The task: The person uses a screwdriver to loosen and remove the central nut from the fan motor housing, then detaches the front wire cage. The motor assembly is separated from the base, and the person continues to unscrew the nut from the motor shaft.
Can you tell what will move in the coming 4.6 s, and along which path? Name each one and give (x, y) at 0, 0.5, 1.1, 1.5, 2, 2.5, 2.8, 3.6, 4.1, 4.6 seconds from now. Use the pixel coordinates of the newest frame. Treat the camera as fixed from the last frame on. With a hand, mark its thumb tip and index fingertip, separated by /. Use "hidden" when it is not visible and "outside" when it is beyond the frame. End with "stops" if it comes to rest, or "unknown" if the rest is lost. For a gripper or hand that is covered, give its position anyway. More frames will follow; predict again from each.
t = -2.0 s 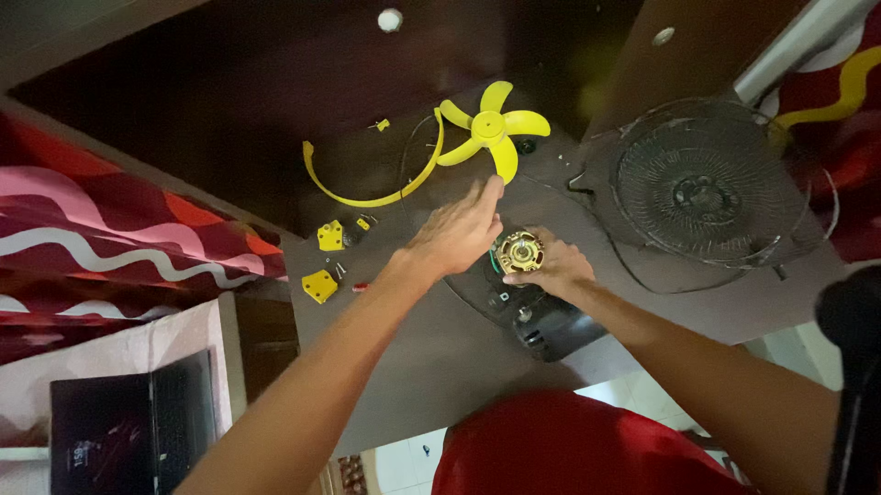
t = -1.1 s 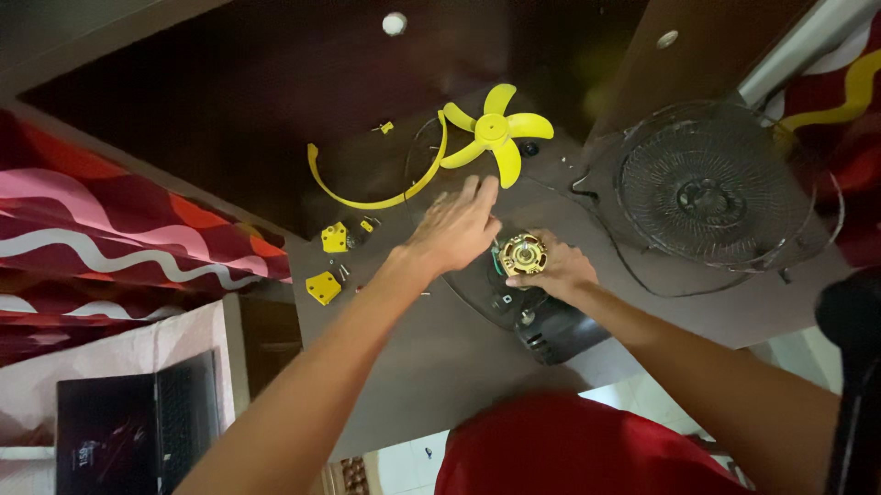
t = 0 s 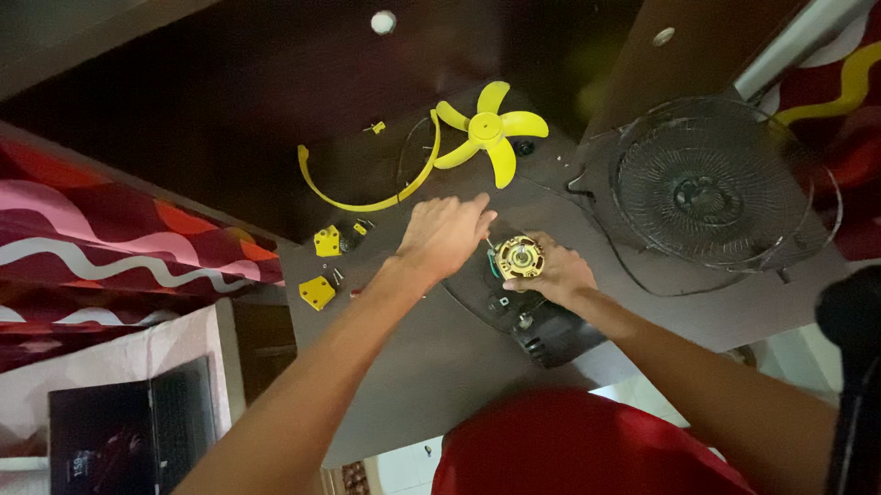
left hand: (492, 217)/(479, 214) (490, 220)/(484, 200) (488, 225)/(468, 221) (494, 246)/(487, 226) (487, 234)/(485, 200) (487, 236)/(473, 221) (494, 238)/(472, 232) (485, 236)/(463, 230) (482, 245)/(474, 217) (475, 248)/(456, 218)

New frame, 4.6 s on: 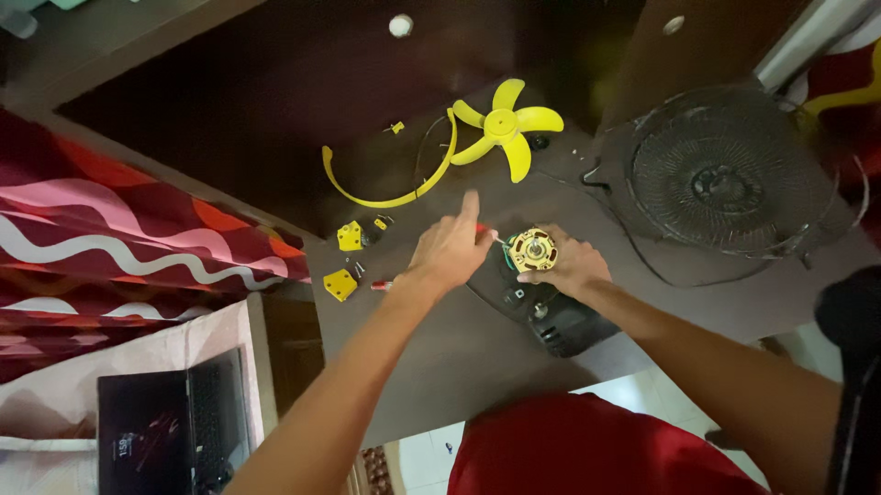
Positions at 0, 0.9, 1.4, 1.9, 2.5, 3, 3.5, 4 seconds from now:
left hand: (488, 236)/(470, 207) (501, 224)/(477, 223) (495, 223)/(485, 208) (505, 220)/(478, 208) (496, 229)/(483, 216) (501, 231)/(496, 213) (503, 228)/(487, 220) (493, 236)/(500, 209)

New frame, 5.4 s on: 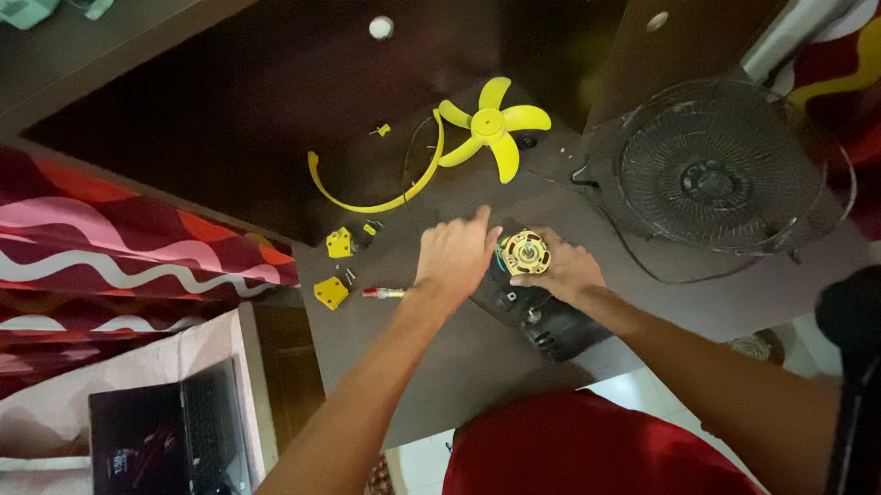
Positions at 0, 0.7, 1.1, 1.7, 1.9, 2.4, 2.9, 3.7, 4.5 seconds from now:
red-handled screwdriver: hidden (492, 242) (485, 237) (493, 244) (486, 241) (473, 236) (461, 230) (451, 271) hidden
left hand: (496, 231)/(481, 217) (491, 230)/(470, 215) (490, 235)/(472, 212) (493, 240)/(466, 225) (486, 247)/(478, 213) (503, 234)/(489, 216) (478, 213)/(455, 228) (430, 278)/(428, 288) (494, 255)/(502, 240)

